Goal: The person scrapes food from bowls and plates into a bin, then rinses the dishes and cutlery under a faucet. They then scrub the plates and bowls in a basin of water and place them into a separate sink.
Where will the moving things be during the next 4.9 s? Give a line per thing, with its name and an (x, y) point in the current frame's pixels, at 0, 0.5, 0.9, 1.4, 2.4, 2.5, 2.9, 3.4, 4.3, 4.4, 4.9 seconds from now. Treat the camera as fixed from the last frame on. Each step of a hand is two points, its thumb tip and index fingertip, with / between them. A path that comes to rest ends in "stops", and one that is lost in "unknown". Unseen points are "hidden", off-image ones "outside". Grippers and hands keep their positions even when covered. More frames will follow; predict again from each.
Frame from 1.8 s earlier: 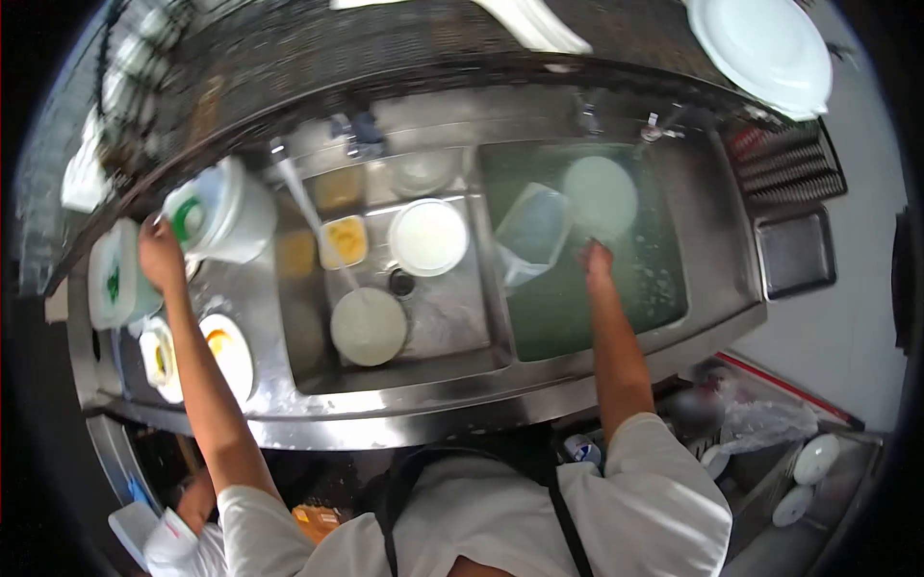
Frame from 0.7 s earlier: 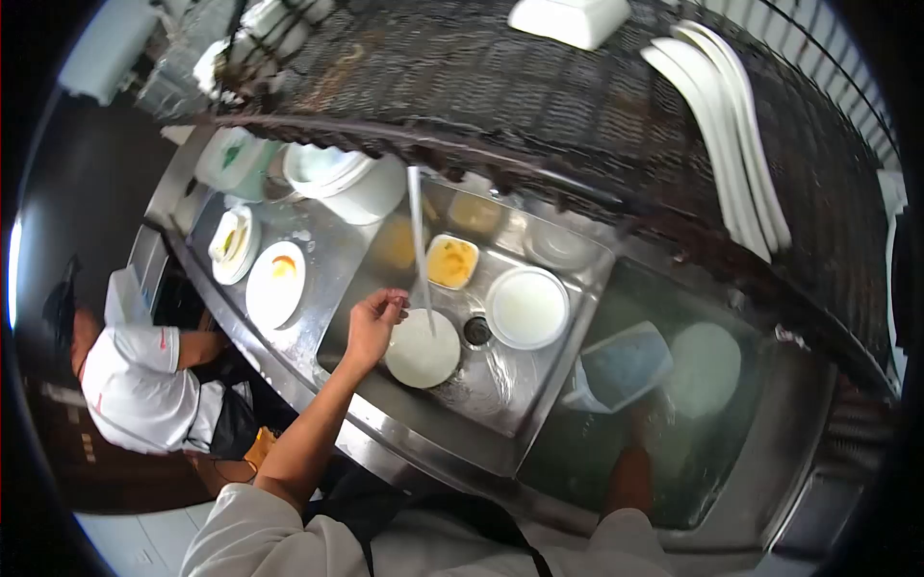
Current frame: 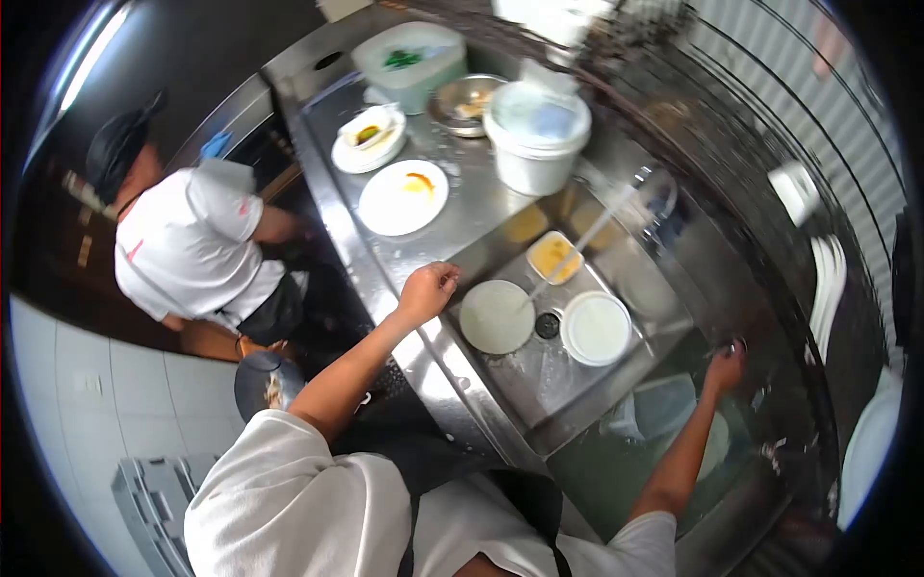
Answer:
small white plate with orange sauce: (403, 198) (403, 198) (403, 198) (424, 209) (508, 311) (540, 317) (527, 327) (562, 333) (593, 317) (602, 318) (602, 318)
square white bowl: (368, 133) (368, 133) (368, 133) (368, 133) (368, 133) (368, 133) (368, 133) (368, 133) (373, 132) (377, 134) (339, 157)
left hand: (453, 280)/(455, 273) (344, 283)/(350, 282) (340, 335)/(344, 336) (342, 346)/(347, 347) (339, 313)/(345, 310) (362, 301)/(368, 298) (441, 288)/(446, 282) (380, 256)/(380, 251) (355, 144)/(350, 147) (355, 146)/(353, 144) (319, 170)/(317, 166)
right hand: (729, 349)/(737, 341) (698, 371)/(705, 361) (487, 334)/(490, 333) (403, 203)/(419, 192) (518, 329)/(529, 321) (542, 339)/(552, 336) (541, 349)/(548, 351) (566, 362)/(567, 362) (546, 293)/(546, 292) (473, 229)/(475, 231) (383, 123)/(378, 113)

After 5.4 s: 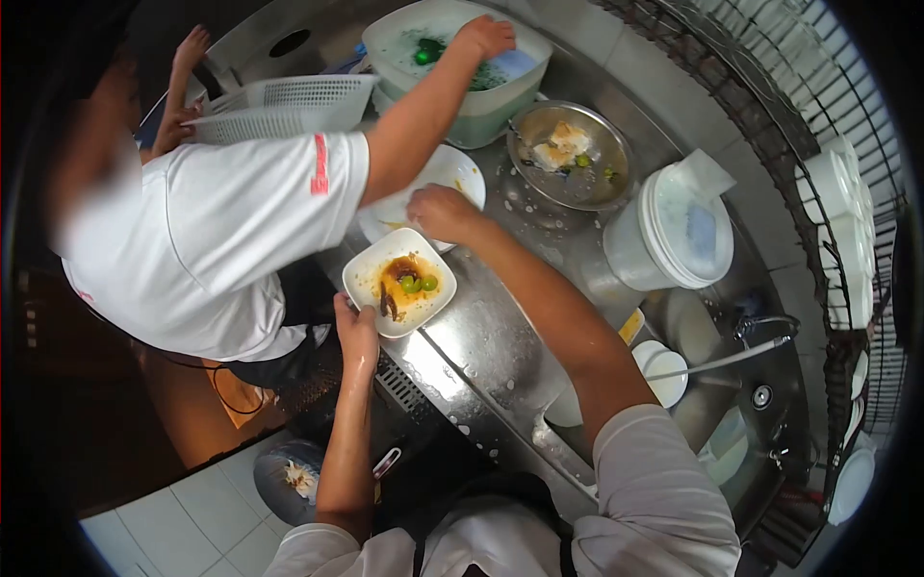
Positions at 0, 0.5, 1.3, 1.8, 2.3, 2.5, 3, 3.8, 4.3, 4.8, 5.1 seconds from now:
square white bowl: (400, 281) (548, 171) (571, 197) (637, 357) (632, 315) stops
round white plate with sauce streaks: (430, 195) (430, 195) (430, 195) (407, 186) (445, 231) (481, 275) (495, 278) (647, 362) (660, 424) (644, 411) (652, 409)
round white plate with brown crumbs: hidden hidden hidden (401, 197) (437, 237) (469, 277) (477, 273) stops
left hand: (370, 310)/(362, 291) (517, 179)/(515, 170) (540, 184)/(530, 180) (384, 205)/(373, 217) (454, 277)/(446, 271) (500, 330)/(500, 340) (441, 302)/(436, 312) (639, 352)/(632, 342) (624, 364)/(622, 361) (634, 389)/(624, 380) (632, 396)/(623, 381)
right hand: (417, 218)/(416, 217) (540, 203)/(533, 189) (608, 217)/(603, 211) (641, 376)/(635, 371) (626, 378)/(621, 376) (602, 350)/(599, 343) (545, 293)/(554, 294) (681, 389)/(692, 372) (666, 457)/(678, 450) (661, 439)/(667, 421) (689, 415)/(707, 406)

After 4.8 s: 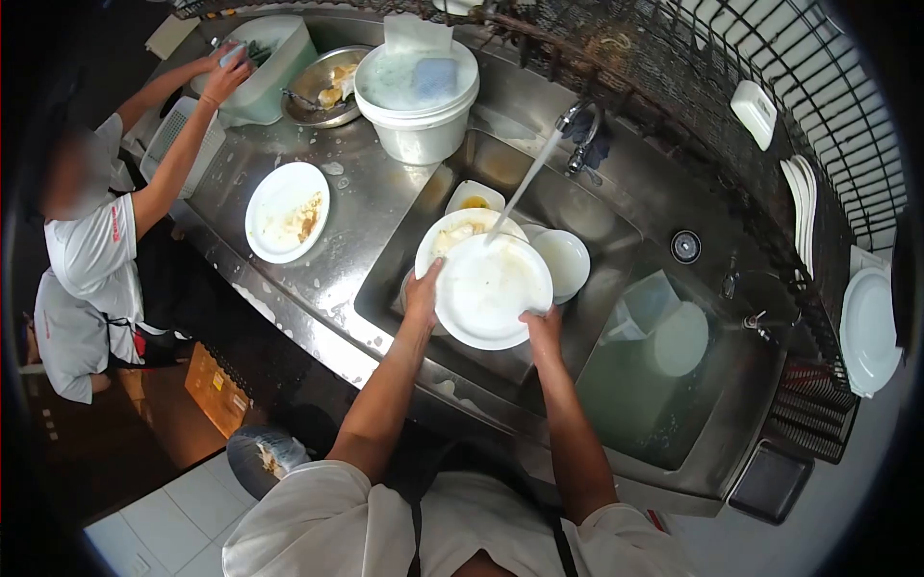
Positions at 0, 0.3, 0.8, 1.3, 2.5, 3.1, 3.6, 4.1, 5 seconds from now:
round white plate with sauce streaks: (494, 290) (493, 283) (490, 284) (467, 269) (504, 303) (529, 315) (538, 307) (519, 300) (522, 255)
round white plate with food stains: (462, 238) (451, 242) (435, 264) (432, 228) (478, 246) (473, 253) (471, 260) (484, 252) (473, 274)
left hand: (442, 260)/(441, 258) (445, 268)/(440, 258) (438, 267)/(436, 259) (422, 254)/(422, 248) (430, 251)/(451, 256) (420, 251)/(434, 249) (422, 254)/(434, 255) (463, 264)/(469, 267) (451, 274)/(445, 251)
right hand: (521, 316)/(529, 296) (530, 273)/(558, 259) (421, 224)/(432, 220) (503, 240)/(516, 224) (522, 333)/(536, 316) (552, 349)/(563, 333) (562, 336)/(573, 321) (552, 321)/(562, 303) (533, 289)/(520, 286)

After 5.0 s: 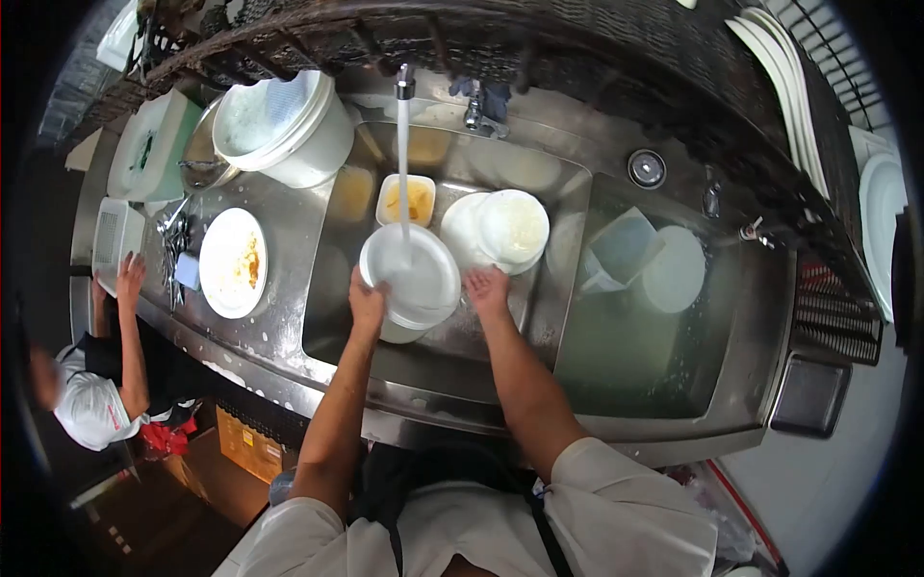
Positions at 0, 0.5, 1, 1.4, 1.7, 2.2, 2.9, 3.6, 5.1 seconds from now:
round white plate with food stains: (410, 276) (457, 251) (485, 239) (498, 237) stops
round white plate with brown crumbs: (232, 263) (232, 263) (232, 263) (232, 263) (232, 263) (238, 274) (385, 233) (435, 255) (502, 233)
left hand: (386, 284)/(373, 262) (430, 263)/(423, 253) (481, 249)/(482, 262) (327, 319)/(328, 315) (216, 316)/(206, 319) (223, 312)/(220, 305) (308, 251)/(335, 240) (399, 258)/(388, 248) (260, 312)/(260, 300)
right hand: (490, 264)/(477, 263) (513, 234)/(515, 232) (512, 235)/(512, 234) (434, 232)/(443, 219) (408, 218)/(400, 209) (431, 282)/(430, 278) (420, 224)/(434, 205) (473, 278)/(486, 256) (445, 241)/(438, 242)

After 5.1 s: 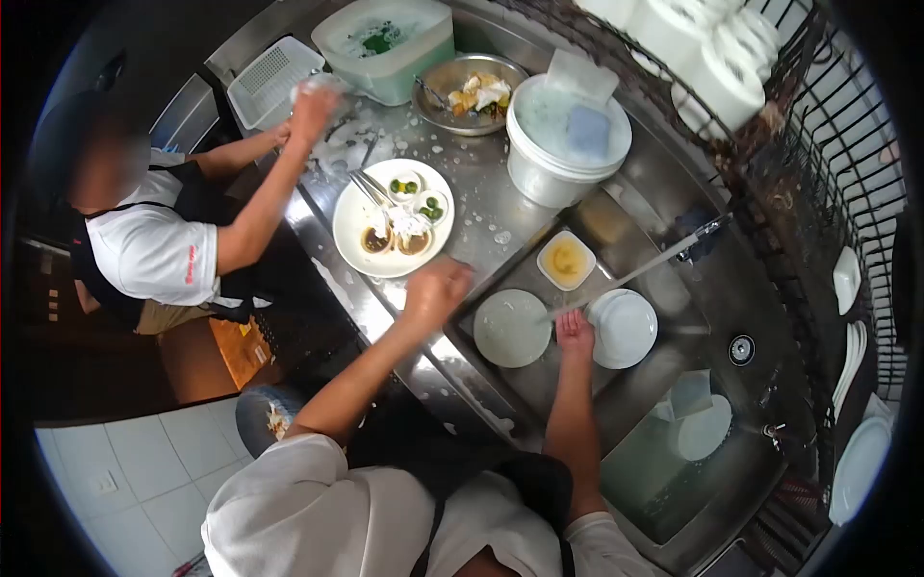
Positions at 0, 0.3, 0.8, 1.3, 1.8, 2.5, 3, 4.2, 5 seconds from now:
metal spoon: (370, 195) (368, 200) (366, 211) (349, 206) (395, 161) (595, 296) (399, 77) hidden hidden
metal fork: (380, 189) (353, 159) (347, 158) (347, 158) hidden hidden hidden hidden hidden
crumpled white napkin: (406, 224) (406, 224) (394, 226) (469, 100) (493, 83) stops
left hand: (463, 278)/(469, 268) (366, 207)/(379, 187) (346, 214)/(347, 211) (330, 224)/(329, 219) (375, 181)/(375, 176) (577, 306)/(581, 298) (387, 81)/(385, 78) (394, 203)/(391, 192) (411, 140)/(418, 134)
right hand: (585, 311)/(576, 307) (534, 282)/(539, 279) (390, 221)/(389, 209) (436, 102)/(457, 96) (456, 204)/(464, 197) (614, 283)/(597, 286) (548, 347)/(547, 344) (413, 217)/(412, 208) (414, 272)/(419, 269)

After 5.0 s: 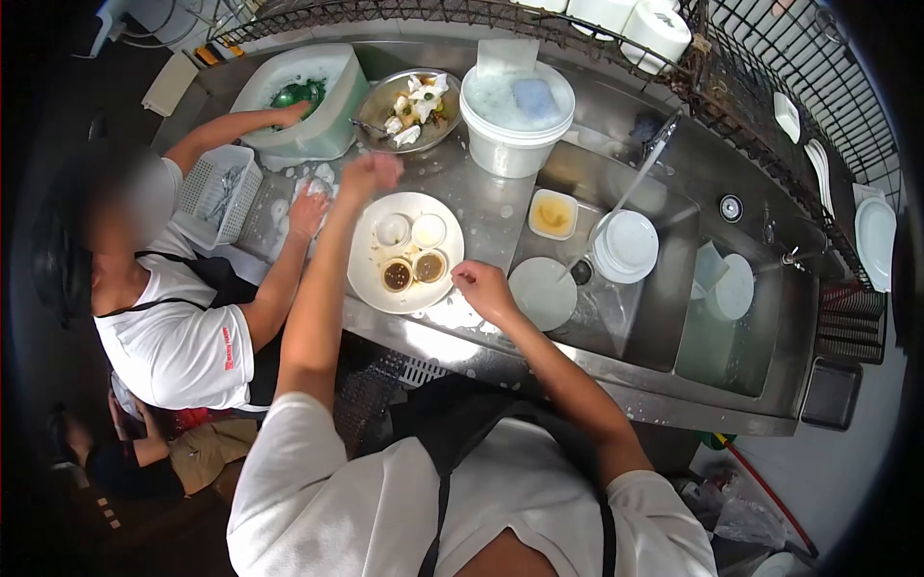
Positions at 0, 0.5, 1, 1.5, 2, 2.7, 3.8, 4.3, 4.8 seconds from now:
small cup with dark sauce stains: (397, 274) (397, 274) (393, 273) (423, 261) (587, 229) hidden (566, 254) (563, 251) hidden
small cup with brown sauce stains: (429, 265) (420, 264) (418, 230) (450, 235) (596, 225) hidden (579, 247) (585, 247) hidden
small white condiment cup: (393, 229) (395, 228) (393, 267) (430, 255) (595, 223) hidden (574, 248) (571, 247) hidden
small white condiment cup: (427, 229) (427, 229) (420, 234) (447, 241) (594, 231) hidden (578, 250) stops
left hand: (392, 169)/(394, 161) (410, 251)/(398, 213) (398, 289)/(390, 255) (441, 274)/(433, 226) (607, 247)/(596, 199) (569, 237)/(578, 238) (570, 228)/(578, 229) stops
right hand: (457, 277)/(458, 274) (424, 280)/(424, 264) (425, 248)/(420, 234) (457, 253)/(456, 226) (605, 220)/(600, 211) (581, 236)/(588, 241) (596, 229)/(591, 227) stops

